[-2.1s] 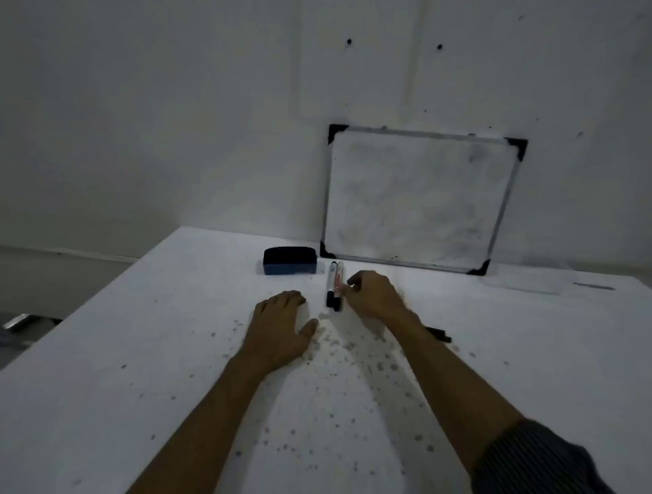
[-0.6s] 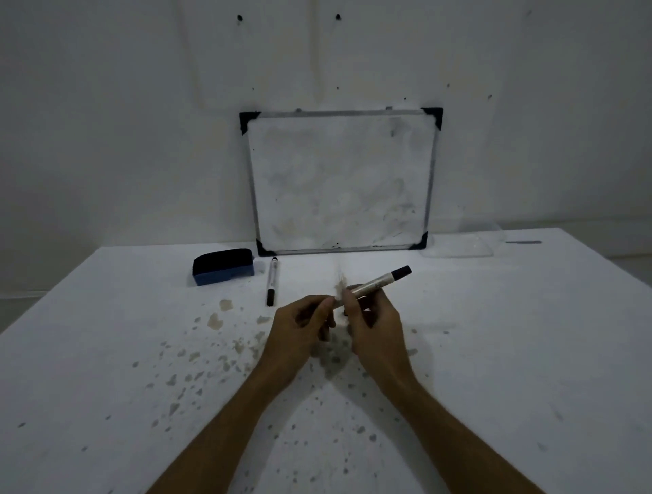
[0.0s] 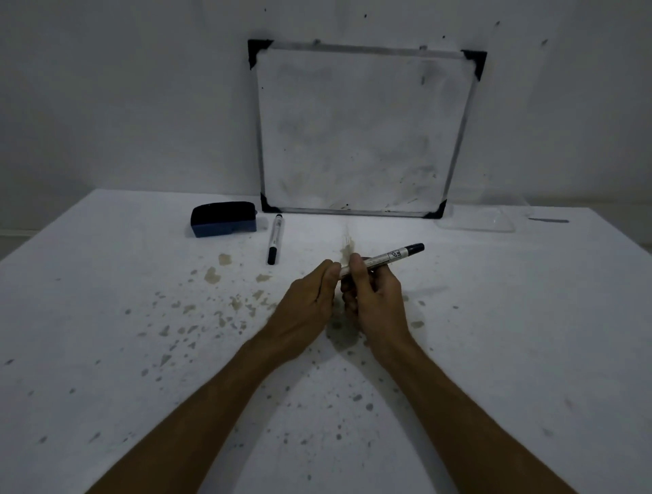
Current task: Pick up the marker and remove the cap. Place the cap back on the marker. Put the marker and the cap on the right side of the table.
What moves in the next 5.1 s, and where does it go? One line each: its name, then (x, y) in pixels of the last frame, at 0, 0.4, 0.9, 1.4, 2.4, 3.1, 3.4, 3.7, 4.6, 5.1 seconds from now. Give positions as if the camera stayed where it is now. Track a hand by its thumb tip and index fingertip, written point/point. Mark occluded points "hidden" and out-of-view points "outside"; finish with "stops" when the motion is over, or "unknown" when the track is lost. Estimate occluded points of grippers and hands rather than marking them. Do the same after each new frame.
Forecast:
white marker with red label: (382, 259) (383, 254) (376, 259) (411, 252) (341, 279) (368, 269) (383, 256) (395, 255) (329, 281) (340, 279)
black ink cartridge: hidden hidden hidden hidden hidden (307, 293) (321, 283) (342, 277) (320, 262) (379, 277)
left hand: (338, 266)/(339, 294) (336, 260)/(342, 279) (336, 263)/(333, 293) (318, 263)/(312, 266) (317, 268)/(349, 268) (318, 269)/(343, 271) (323, 264)/(347, 271) (337, 283)/(351, 278) (308, 260)/(312, 258) (373, 271)/(371, 273)
right hand: (355, 255)/(348, 273) (356, 253)/(350, 270) (353, 253)/(348, 274) (400, 240)/(386, 250) (307, 290)/(308, 291) (315, 281)/(319, 280) (344, 262)/(346, 263) (368, 252)/(365, 268) (330, 286)/(349, 274) (389, 280)/(390, 273)

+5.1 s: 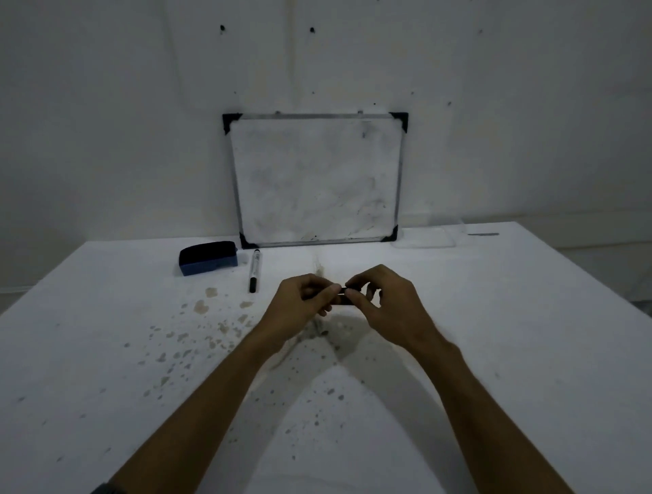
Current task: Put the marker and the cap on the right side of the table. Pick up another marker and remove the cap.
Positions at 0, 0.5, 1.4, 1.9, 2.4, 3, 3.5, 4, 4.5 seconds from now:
white marker with red label: (310, 296) (320, 293) (320, 293) (320, 293) (309, 308) (321, 308) (311, 307) (302, 294) (290, 283)
black ink cartridge: (341, 291) (441, 237) (416, 236) stops
black ink cartridge: (343, 301) (343, 301) (343, 301) (343, 301) (343, 301) (343, 301) (343, 301) (346, 289) (331, 274)
black ink cartridge: (339, 296) (339, 296) (339, 296) (339, 296) (339, 296) (339, 296) (339, 296) (341, 284) (320, 268)
left hand: (336, 286)/(334, 288) (416, 259)/(398, 255) (416, 265)/(395, 251) (378, 274)/(373, 263) (290, 300)/(298, 289) (317, 310)/(315, 297) (314, 304)/(315, 298) (301, 294)/(306, 288) (292, 284)/(294, 273)
right hand: (347, 291)/(349, 286) (453, 243)/(451, 240) (426, 220)/(424, 219) (406, 271)/(402, 269) (311, 327)/(326, 322) (334, 298)/(330, 299) (355, 300)/(361, 289) (360, 295)/(356, 286) (337, 271)/(328, 272)

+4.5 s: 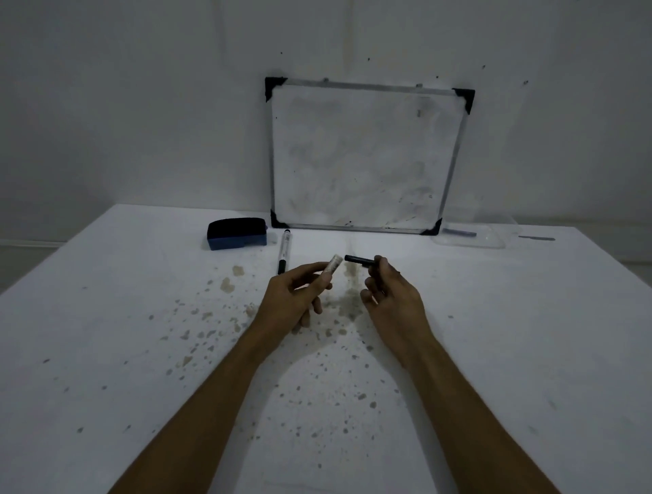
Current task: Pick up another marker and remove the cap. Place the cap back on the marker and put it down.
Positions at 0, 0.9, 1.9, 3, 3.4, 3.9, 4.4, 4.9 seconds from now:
white marker with red label: (326, 274) (343, 291) (303, 272) (344, 289) (339, 290) (336, 289) (389, 262) (426, 258)
small white marker end plug: hidden hidden (323, 289) (360, 274) (354, 276) hidden hidden hidden
black ink cartridge: (362, 261) (377, 266) (383, 270) stops
left hand: (328, 274)/(330, 262) (339, 291)/(346, 283) (302, 261)/(314, 264) (338, 286)/(348, 300) (331, 283)/(348, 289) (338, 268)/(351, 272) (385, 250)/(382, 257) (366, 291)/(343, 269)
right hand: (378, 266)/(367, 264) (381, 265)/(387, 252) (323, 287)/(320, 279) (367, 273)/(362, 263) (362, 278)/(354, 268) (373, 263)/(377, 249) (398, 285)/(403, 287) (427, 270)/(433, 278)

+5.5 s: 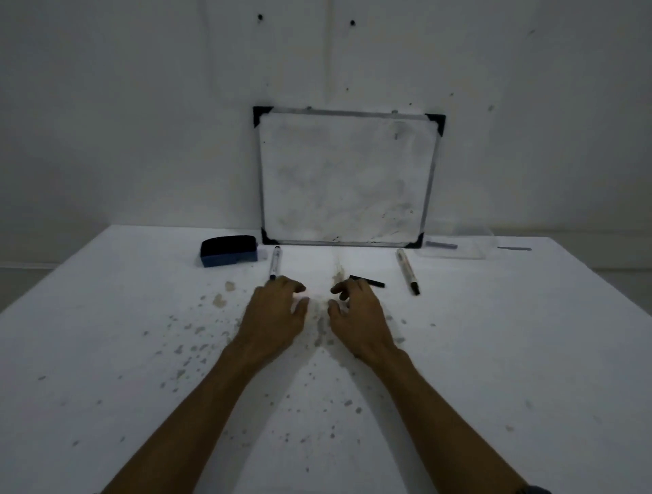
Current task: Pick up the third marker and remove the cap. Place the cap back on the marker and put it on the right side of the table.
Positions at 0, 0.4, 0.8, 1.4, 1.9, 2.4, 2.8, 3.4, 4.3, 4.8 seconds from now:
white marker with black cap: (275, 263) (275, 263) (306, 283) (318, 291) (350, 276) (348, 281) (349, 283) (364, 290) (367, 284) (309, 286)
left hand: (306, 299)/(302, 289) (284, 270)/(270, 274) (298, 294)/(300, 295) (303, 281)/(311, 274) (314, 291)/(314, 290) (308, 281)/(309, 311) (310, 283)/(313, 314) (286, 279)/(294, 309) (311, 281)/(330, 288) (289, 283)/(325, 279)
right hand: (333, 301)/(335, 290) (306, 306)/(320, 294) (332, 283)/(329, 286) (321, 290)/(316, 289) (334, 281)/(325, 285) (329, 279)/(324, 295) (330, 279)/(324, 298) (349, 279)/(338, 292) (357, 272)/(349, 281) (291, 300)/(294, 300)

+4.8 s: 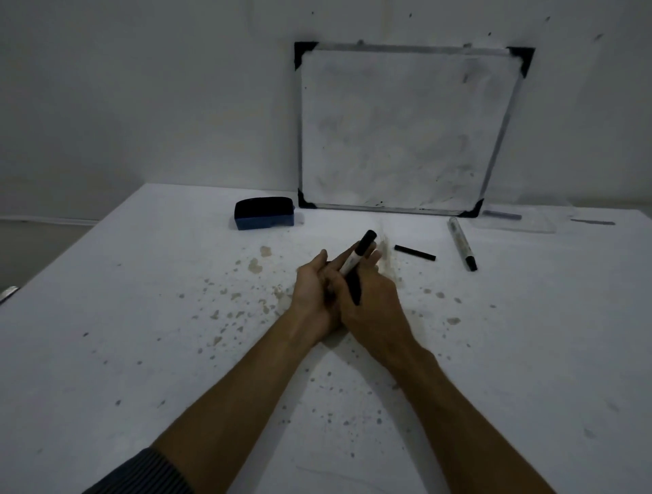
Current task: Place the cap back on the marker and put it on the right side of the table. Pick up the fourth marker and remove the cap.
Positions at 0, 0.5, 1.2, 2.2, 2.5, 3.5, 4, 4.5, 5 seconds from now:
white marker with black cap: (356, 256) (352, 264) (388, 258) (396, 277) (402, 292) (402, 292) (402, 292) (403, 285) (398, 291)
black ink cartridge: hidden hidden (348, 285) (377, 264) (396, 267) (513, 209) (505, 213) stops
left hand: (331, 251)/(371, 248) (333, 254)/(372, 252) (355, 264)/(381, 265) (359, 268)/(368, 261) (385, 271)/(392, 261) (506, 209)/(502, 202) (534, 191)/(532, 184) (382, 280)/(386, 268) (411, 304)/(406, 275)
right hand: (335, 270)/(337, 270) (331, 276)/(338, 267) (369, 257)/(378, 253) (397, 278)/(401, 258) (414, 276)/(416, 265) (563, 261)/(580, 255) (551, 255)/(548, 252) (414, 297)/(430, 284) (420, 286)/(416, 282)

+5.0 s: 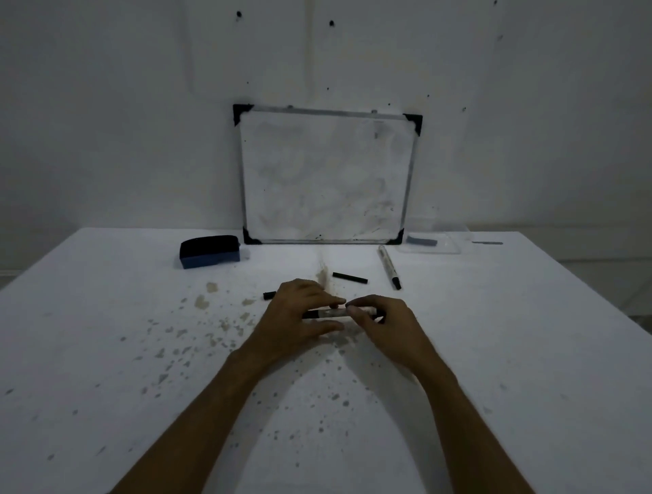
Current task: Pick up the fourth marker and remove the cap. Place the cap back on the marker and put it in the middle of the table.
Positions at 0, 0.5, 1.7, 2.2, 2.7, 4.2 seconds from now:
white marker with black cap: (336, 313) (311, 287) (318, 293) (321, 299) (314, 290) (239, 267)
left hand: (344, 322)/(340, 297) (312, 285)/(314, 274) (316, 292)/(322, 285) (321, 296)/(326, 287) (312, 286)/(321, 285) (235, 267)/(240, 268)
right hand: (351, 306)/(348, 303) (358, 277)/(361, 268) (353, 269)/(344, 273) (363, 262)/(366, 259) (361, 262)/(364, 258) (258, 298)/(258, 283)

